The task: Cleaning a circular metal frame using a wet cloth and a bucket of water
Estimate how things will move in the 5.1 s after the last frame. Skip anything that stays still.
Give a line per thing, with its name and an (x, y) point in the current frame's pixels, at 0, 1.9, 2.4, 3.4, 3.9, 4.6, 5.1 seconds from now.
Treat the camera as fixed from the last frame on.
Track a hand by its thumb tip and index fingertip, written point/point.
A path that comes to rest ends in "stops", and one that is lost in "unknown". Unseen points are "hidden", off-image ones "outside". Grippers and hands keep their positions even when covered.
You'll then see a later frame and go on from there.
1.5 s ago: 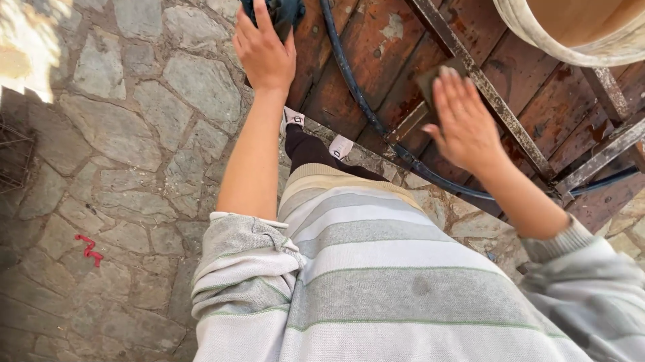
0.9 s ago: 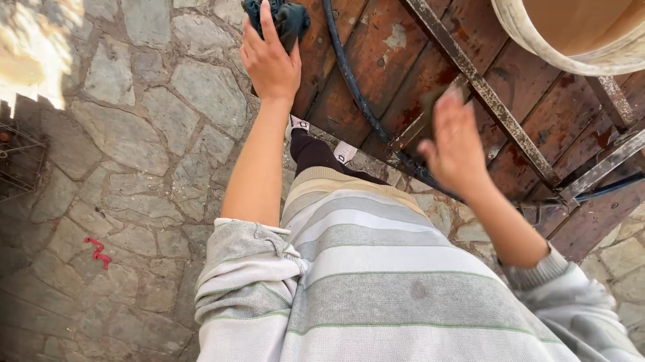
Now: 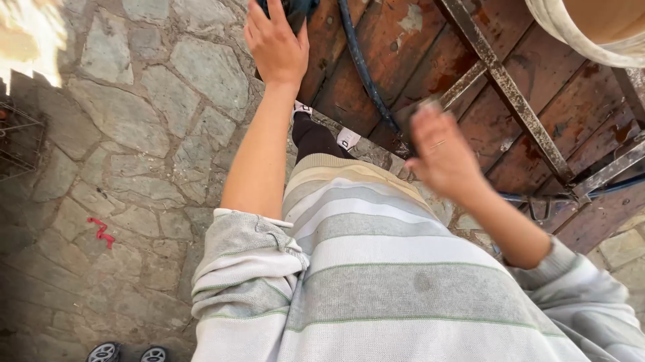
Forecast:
crumpled dark teal cloth: (289, 7) hidden (290, 12) outside outside outside outside
small dark scouring pad: (416, 121) (468, 79) (503, 73) (544, 107) (565, 139) (528, 73) (576, 142)
left hand: (300, 16)/outside (303, 19)/(280, 11) (300, 18)/outside (300, 15)/outside (300, 11)/outside stops
right hand: (406, 163)/(416, 110) (425, 139)/(442, 88) (454, 116)/(485, 70) (500, 110)/(548, 101) (524, 134)/(569, 133) (484, 90)/(518, 71) (535, 138)/(567, 135)

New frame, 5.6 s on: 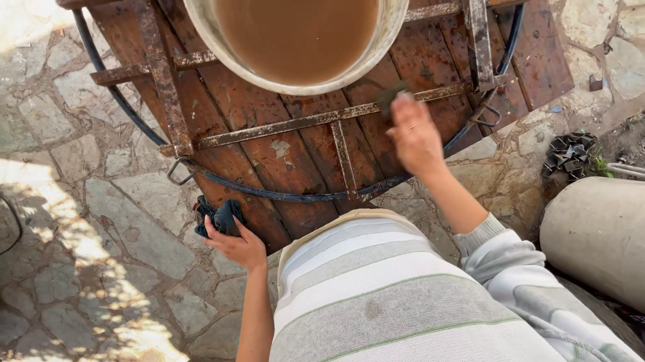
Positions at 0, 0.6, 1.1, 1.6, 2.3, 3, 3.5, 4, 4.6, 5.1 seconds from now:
crumpled dark teal cloth: (219, 218) (219, 214) (224, 215) (229, 225) (266, 226) (247, 230) stops
small dark scouring pad: (396, 101) (450, 70) (450, 78) (456, 93) (442, 90) (453, 96) (424, 95) (451, 81) stops
left hand: (227, 219)/(205, 217) (227, 217)/(205, 216) (228, 216)/(208, 218) (252, 227)/(227, 223) (303, 239)/(270, 219) (380, 228)/(366, 189) (414, 178)/(463, 166) (479, 261)/(525, 254) (549, 294)/(596, 309) outside
right hand: (399, 119)/(409, 94) (432, 98)/(448, 74) (429, 100)/(442, 76) (429, 114)/(447, 89) (429, 116)/(444, 90) (425, 110)/(446, 89) (406, 107)/(428, 86) (430, 97)/(449, 78) (434, 95)/(452, 76) (430, 85)/(448, 72)

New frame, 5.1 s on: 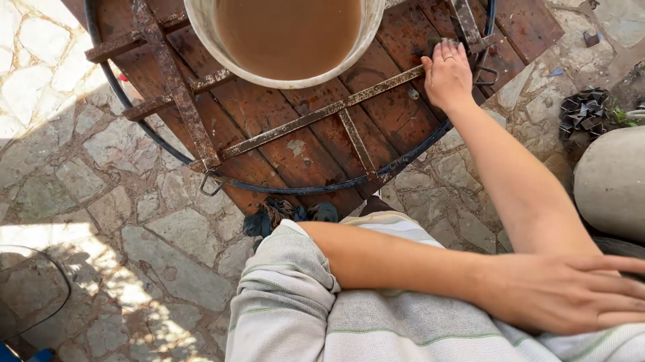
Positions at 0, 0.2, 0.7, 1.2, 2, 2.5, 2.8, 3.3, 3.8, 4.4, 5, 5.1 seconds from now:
crumpled dark teal cloth: (277, 216) (277, 216) (277, 216) (307, 213) (288, 222) (285, 224) (285, 222) (283, 234) (193, 296) (206, 285) (221, 279) (226, 275)
small dark scouring pad: (442, 50) (425, 55) (448, 64) (407, 70) (445, 52) (412, 73) (374, 94) (364, 88) (305, 115) (323, 104) (318, 104) (292, 113)
left hand: (606, 318)/outside (597, 329)/(640, 328) (385, 210)/(374, 181) (340, 198)/(311, 185) (299, 203)/(278, 202) (298, 204)/(279, 202) (292, 205)/(288, 205) (256, 239)/(287, 243) (142, 298)/(175, 287) (165, 294)/(174, 284) (175, 283)/(199, 279) (180, 281)/(203, 277)
right hand: (422, 57)/(436, 42) (405, 73)/(417, 56) (427, 83)/(439, 56) (404, 89)/(414, 61) (419, 81)/(438, 50) (400, 96)/(412, 66) (370, 117)/(373, 87) (342, 128)/(349, 97) (297, 131)/(309, 104) (317, 120)/(330, 99) (305, 125)/(314, 101) (291, 138)/(296, 111)

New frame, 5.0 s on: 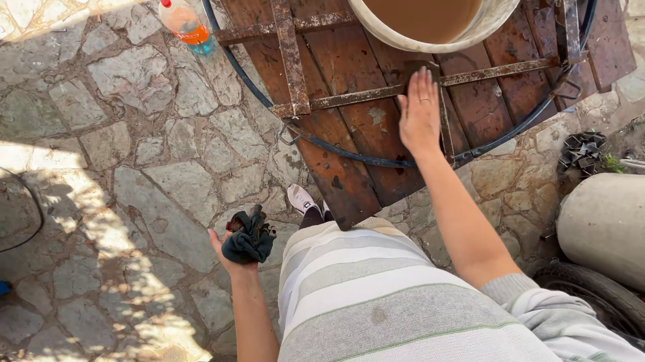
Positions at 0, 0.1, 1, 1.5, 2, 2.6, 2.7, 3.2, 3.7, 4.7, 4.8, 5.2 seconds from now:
crumpled dark teal cloth: (249, 236) (254, 233) (265, 241) (275, 247) (260, 241) (211, 214) (209, 211) (206, 211) (197, 210) (161, 200) (164, 201) (167, 201)
small dark scouring pad: (421, 76) (391, 80) (386, 79) (424, 81) (381, 81) (382, 83) (350, 97) (353, 88) (353, 89) (334, 94) (344, 87) (332, 92)
left hand: (211, 230)/(226, 232) (215, 229)/(230, 230) (224, 239)/(242, 243) (238, 243)/(253, 239) (223, 241)/(239, 239) (169, 212)/(188, 221) (166, 209)/(186, 218) (166, 210)/(190, 203) (157, 206)/(181, 205) (121, 193)/(139, 200) (122, 195)/(139, 203) (127, 194)/(147, 196)
right hand: (401, 95)/(415, 72) (382, 105)/(393, 79) (377, 102)/(381, 76) (402, 108)/(410, 84) (371, 109)/(379, 84) (368, 107)/(375, 82) (352, 114)/(356, 87) (338, 118)/(339, 89) (337, 117)/(342, 89) (337, 125)/(330, 90) (344, 129)/(334, 87) (341, 140)/(326, 90)

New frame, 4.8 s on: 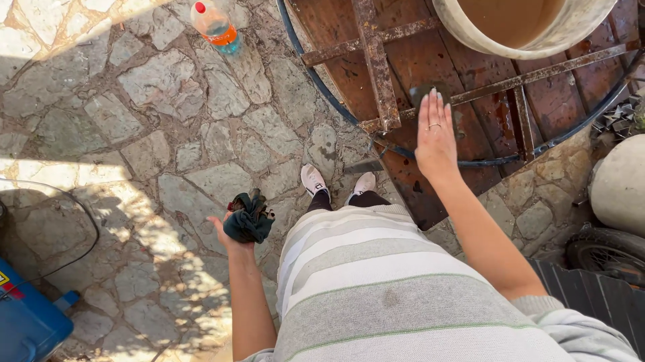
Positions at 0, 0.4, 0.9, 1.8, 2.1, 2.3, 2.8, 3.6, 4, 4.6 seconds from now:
crumpled dark teal cloth: (249, 218) (248, 217) (243, 221) (238, 224) (241, 222) (247, 224) (263, 230) (296, 230) (304, 237) (312, 244)
small dark scouring pad: (429, 99) (417, 105) (412, 105) (415, 101) (418, 98) (452, 92) (422, 102) (499, 86) (504, 73) (512, 85)
left hand: (211, 217)/(228, 223) (213, 215)/(230, 214) (205, 221)/(223, 231) (196, 224)/(219, 219) (202, 220)/(222, 215) (204, 223)/(226, 220) (218, 226)/(245, 236) (252, 227)/(275, 235) (263, 235)/(281, 238) (274, 251)/(288, 246)
right hand: (427, 139)/(420, 100) (424, 149)/(414, 105) (407, 145)/(406, 109) (385, 151)/(416, 101) (386, 143)/(423, 95) (398, 135)/(437, 89) (391, 160)/(421, 103) (436, 120)/(482, 84) (447, 102)/(490, 70) (449, 111)/(497, 79)

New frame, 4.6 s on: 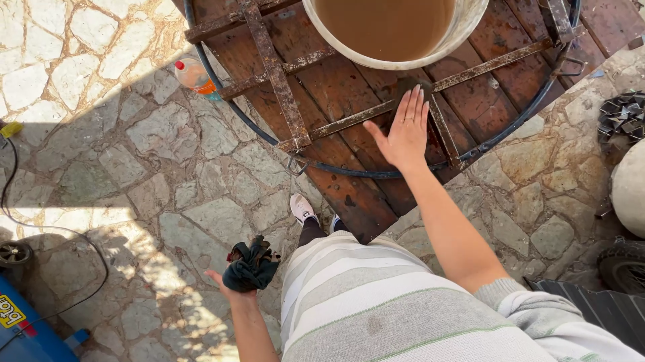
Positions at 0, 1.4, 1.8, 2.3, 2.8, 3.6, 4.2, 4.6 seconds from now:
crumpled dark teal cloth: (251, 265) (215, 237) (213, 230) (212, 231) (211, 232) (214, 233) (210, 232) (214, 228)
small dark scouring pad: (413, 95) (415, 86) (408, 87) (332, 118) (329, 116) (410, 86) (412, 89) (439, 87)
left hand: (206, 272)/(229, 268) (171, 236)/(197, 235) (171, 225)/(195, 226) (168, 227)/(193, 223) (162, 229)/(192, 228) (169, 232)/(193, 232) (159, 225)/(191, 225) (162, 227)/(192, 235)
right hand: (357, 125)/(402, 91) (358, 123)/(403, 87) (349, 134)/(391, 91) (312, 174)/(335, 116) (310, 168)/(335, 110) (352, 131)/(391, 93) (363, 128)/(404, 93) (376, 105)/(427, 86)

